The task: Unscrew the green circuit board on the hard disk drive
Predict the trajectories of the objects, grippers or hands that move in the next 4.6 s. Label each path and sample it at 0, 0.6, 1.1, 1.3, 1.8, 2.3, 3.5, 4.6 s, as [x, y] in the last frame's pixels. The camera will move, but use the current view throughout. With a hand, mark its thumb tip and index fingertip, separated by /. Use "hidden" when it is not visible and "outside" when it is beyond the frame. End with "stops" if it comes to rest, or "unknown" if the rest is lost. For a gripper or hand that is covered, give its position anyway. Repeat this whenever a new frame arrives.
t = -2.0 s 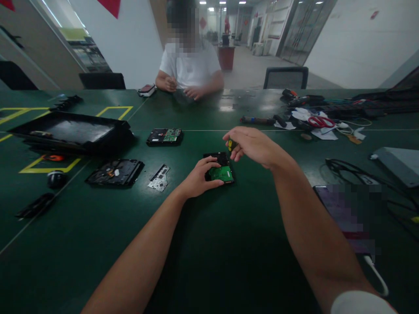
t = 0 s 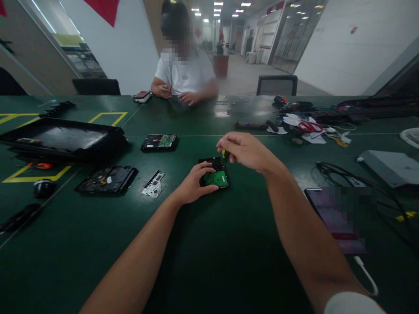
right hand: [220, 141]/[218, 149] [218, 142]/[220, 148] [219, 140]/[222, 141] [220, 142]/[221, 141] [227, 142]/[225, 137] [227, 142]/[227, 139] [228, 141]/[228, 139] [231, 140]/[230, 139]

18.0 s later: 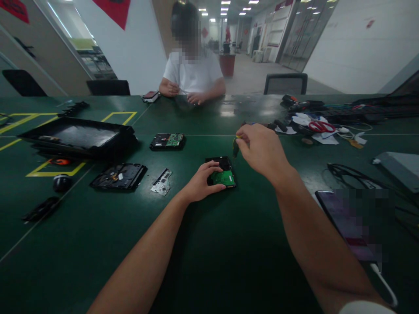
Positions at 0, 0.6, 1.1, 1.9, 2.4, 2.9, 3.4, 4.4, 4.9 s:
right hand: [240, 139]/[237, 138] [241, 137]/[236, 139] [239, 138]/[237, 138] [240, 140]/[237, 139] [238, 147]/[232, 141] [237, 146]/[233, 143] [239, 142]/[235, 138] [235, 144]/[235, 142] [235, 152]/[232, 147]

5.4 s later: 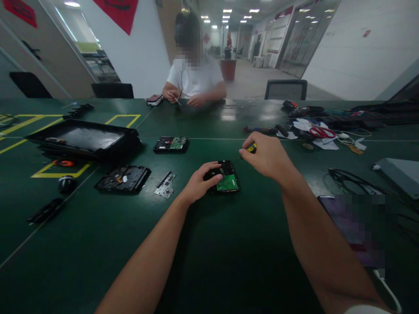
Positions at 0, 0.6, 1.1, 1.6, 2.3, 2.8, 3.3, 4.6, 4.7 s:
yellow and black screwdriver: [249, 152] [253, 164] [257, 182] [260, 181] [264, 178] [263, 185] [264, 186] [234, 157] [233, 156]
black hard disk drive with bright green circuit board: [224, 177] [223, 177] [223, 177] [226, 185] [229, 198] [229, 198] [229, 198] [215, 193] [215, 193]
left hand: [220, 176]/[221, 166] [198, 174]/[191, 172] [201, 175]/[204, 174] unknown
right hand: [243, 149]/[244, 148] [255, 165]/[256, 160] [260, 187]/[259, 182] [262, 187]/[260, 182] [266, 185]/[268, 179] [261, 191]/[261, 189] [260, 191]/[261, 188] [232, 162]/[233, 159] [231, 161]/[233, 158]

